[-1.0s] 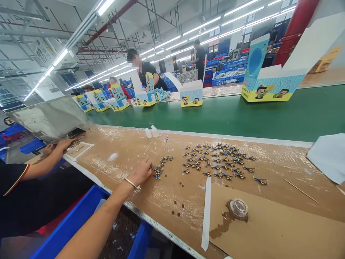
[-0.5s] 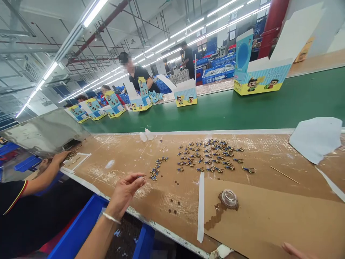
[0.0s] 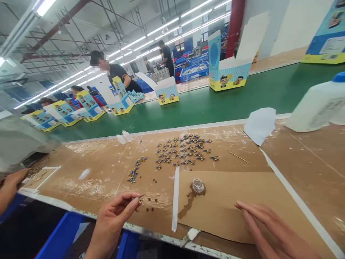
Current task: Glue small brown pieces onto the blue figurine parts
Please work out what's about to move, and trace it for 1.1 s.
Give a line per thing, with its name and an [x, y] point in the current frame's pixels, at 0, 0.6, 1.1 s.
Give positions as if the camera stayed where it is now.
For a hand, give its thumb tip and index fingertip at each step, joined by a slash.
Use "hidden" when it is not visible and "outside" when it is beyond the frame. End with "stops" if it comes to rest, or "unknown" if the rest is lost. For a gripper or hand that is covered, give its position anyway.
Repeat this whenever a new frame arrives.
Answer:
small blue figurine part: [141, 199] [195, 180] [199, 178]
left hand: [138, 202]/[138, 196] [193, 182]/[196, 182] [196, 181]/[200, 179]
right hand: [249, 222]/[240, 207] [250, 210]/[245, 202] [257, 216]/[250, 204]

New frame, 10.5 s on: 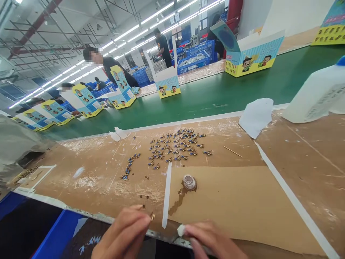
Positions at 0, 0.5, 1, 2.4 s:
small blue figurine part: [152, 216] [159, 209] [167, 201] [192, 175]

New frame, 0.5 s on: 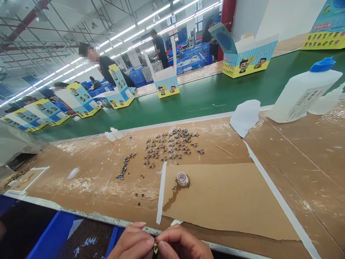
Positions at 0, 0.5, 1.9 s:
small blue figurine part: [153, 205] [161, 197] [185, 172]

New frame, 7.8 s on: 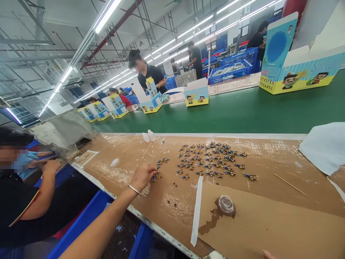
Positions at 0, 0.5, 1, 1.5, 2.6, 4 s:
small blue figurine part: hidden hidden [182, 184] [227, 196] [230, 198] [166, 208]
left hand: [156, 171]/[155, 171] [157, 172]/[157, 172] [178, 185]/[181, 183] [224, 197]/[225, 200] [227, 196]/[228, 199] [163, 214]/[160, 211]

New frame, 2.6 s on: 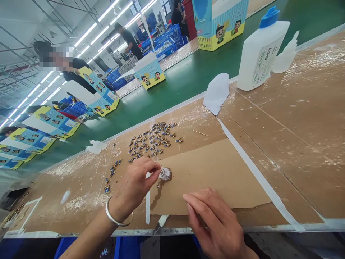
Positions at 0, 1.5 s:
small blue figurine part: [161, 170] [122, 211]
left hand: [158, 170]/[160, 172] [119, 218]/[117, 218]

